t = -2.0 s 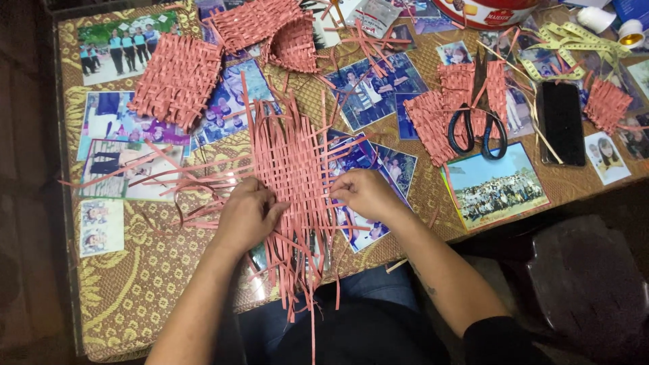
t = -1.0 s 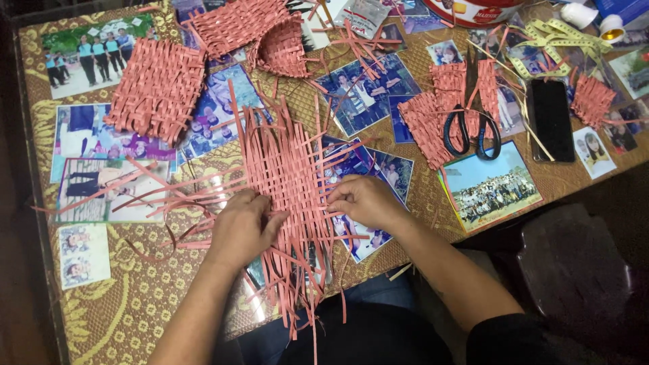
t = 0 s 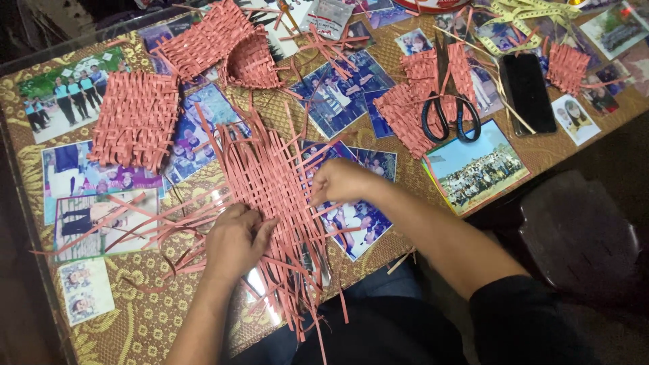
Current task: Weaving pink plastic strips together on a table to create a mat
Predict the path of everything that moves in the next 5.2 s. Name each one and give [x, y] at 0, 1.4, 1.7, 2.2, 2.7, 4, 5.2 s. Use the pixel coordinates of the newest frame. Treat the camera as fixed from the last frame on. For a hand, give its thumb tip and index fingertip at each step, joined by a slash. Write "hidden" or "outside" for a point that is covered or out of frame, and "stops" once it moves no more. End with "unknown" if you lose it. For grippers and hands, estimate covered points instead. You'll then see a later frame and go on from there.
left hand: [276, 223]/[258, 232] [265, 223]/[256, 238] [262, 221]/[253, 230] [225, 209]/[228, 208] [229, 281]/[229, 285] [266, 223]/[256, 211] [264, 227]/[255, 219]
right hand: [316, 209]/[316, 203] [309, 207]/[325, 201] [310, 207]/[326, 199] [307, 210]/[324, 200] [305, 211]/[325, 205] [274, 215]/[274, 218] [287, 220]/[293, 223]

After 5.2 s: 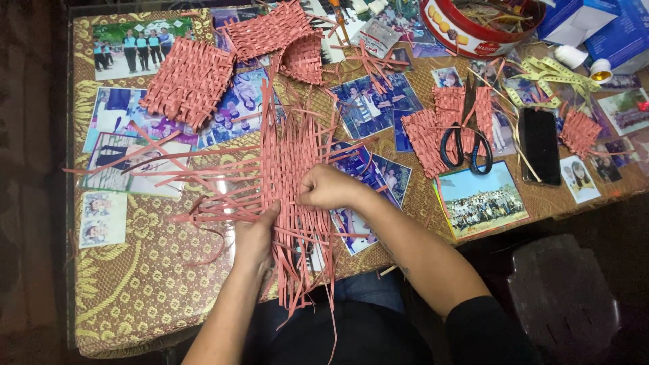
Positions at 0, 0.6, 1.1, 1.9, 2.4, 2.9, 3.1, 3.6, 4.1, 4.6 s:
right hand: [299, 200]/[303, 205] [298, 201]/[296, 204] [298, 202]/[297, 205] [294, 205]/[296, 207] [294, 207]/[298, 209] [292, 207]/[298, 209] [293, 206]/[297, 208] [287, 202]/[294, 207] [295, 207]/[294, 203] [294, 213]/[290, 206]

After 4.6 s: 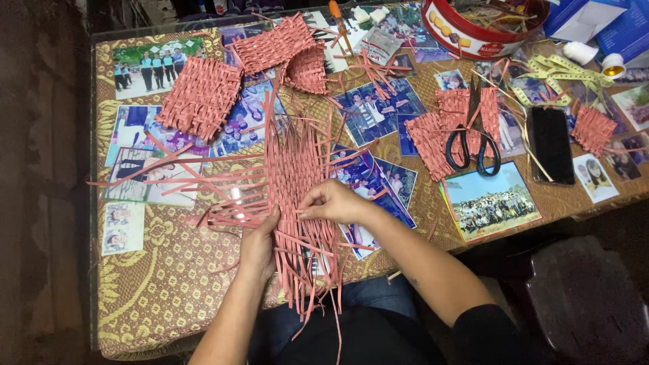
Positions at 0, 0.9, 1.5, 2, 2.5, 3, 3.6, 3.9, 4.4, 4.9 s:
left hand: [277, 209]/[277, 207] [273, 209]/[276, 207] [283, 212]/[286, 210] [289, 213]/[295, 214] [283, 216]/[291, 219] [286, 212]/[291, 208] [287, 208]/[293, 208] stops
right hand: [299, 216]/[296, 210] [303, 213]/[303, 213] [302, 216]/[309, 215] [307, 211]/[313, 210] [298, 213]/[312, 213] [300, 216]/[310, 217] [311, 211]/[310, 209] [308, 211]/[310, 210] [302, 211]/[312, 211] [301, 215]/[314, 215]

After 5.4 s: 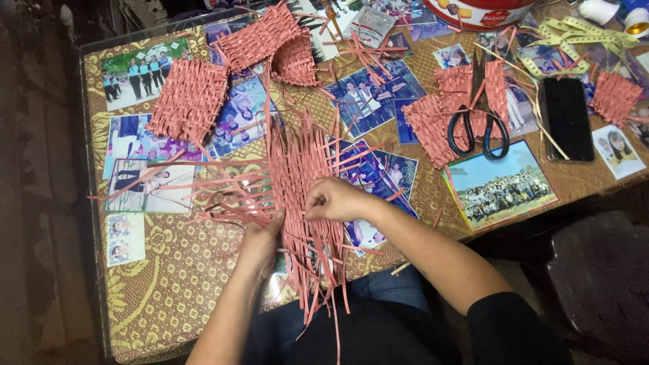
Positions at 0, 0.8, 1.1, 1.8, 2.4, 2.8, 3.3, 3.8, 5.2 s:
left hand: [285, 212]/[291, 214] [288, 210]/[294, 213] [283, 205]/[289, 209] [278, 218]/[283, 223] [271, 226]/[263, 250] [281, 213]/[282, 205] [276, 213]/[281, 207] [277, 213]/[280, 207] [271, 209]/[277, 204]
right hand: [306, 216]/[308, 213] [304, 209]/[307, 211] [303, 207]/[305, 210] [303, 212]/[304, 212] [305, 208]/[299, 200] [301, 208]/[297, 203] [303, 209]/[300, 207] [303, 208]/[303, 209] [297, 210]/[301, 203]

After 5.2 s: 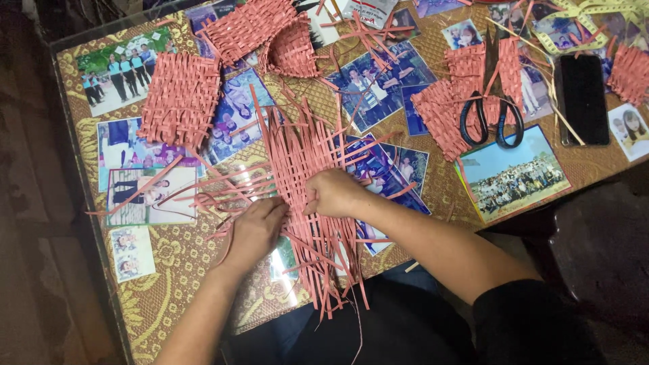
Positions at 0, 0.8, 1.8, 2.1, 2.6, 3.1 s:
unfinished pink woven mat with loose strip ends: [306, 186] [305, 184] [310, 190] [307, 191] [311, 187] [320, 188]
left hand: [281, 216]/[286, 210] [281, 214]/[280, 214] [280, 231]/[275, 231] [282, 242]/[273, 242] [297, 234]/[284, 234] [306, 238]/[297, 221]
right hand: [307, 214]/[311, 207] [306, 211]/[312, 201] [329, 220]/[327, 208] [312, 215]/[309, 209] [313, 205]/[305, 200] [413, 182]/[418, 165]

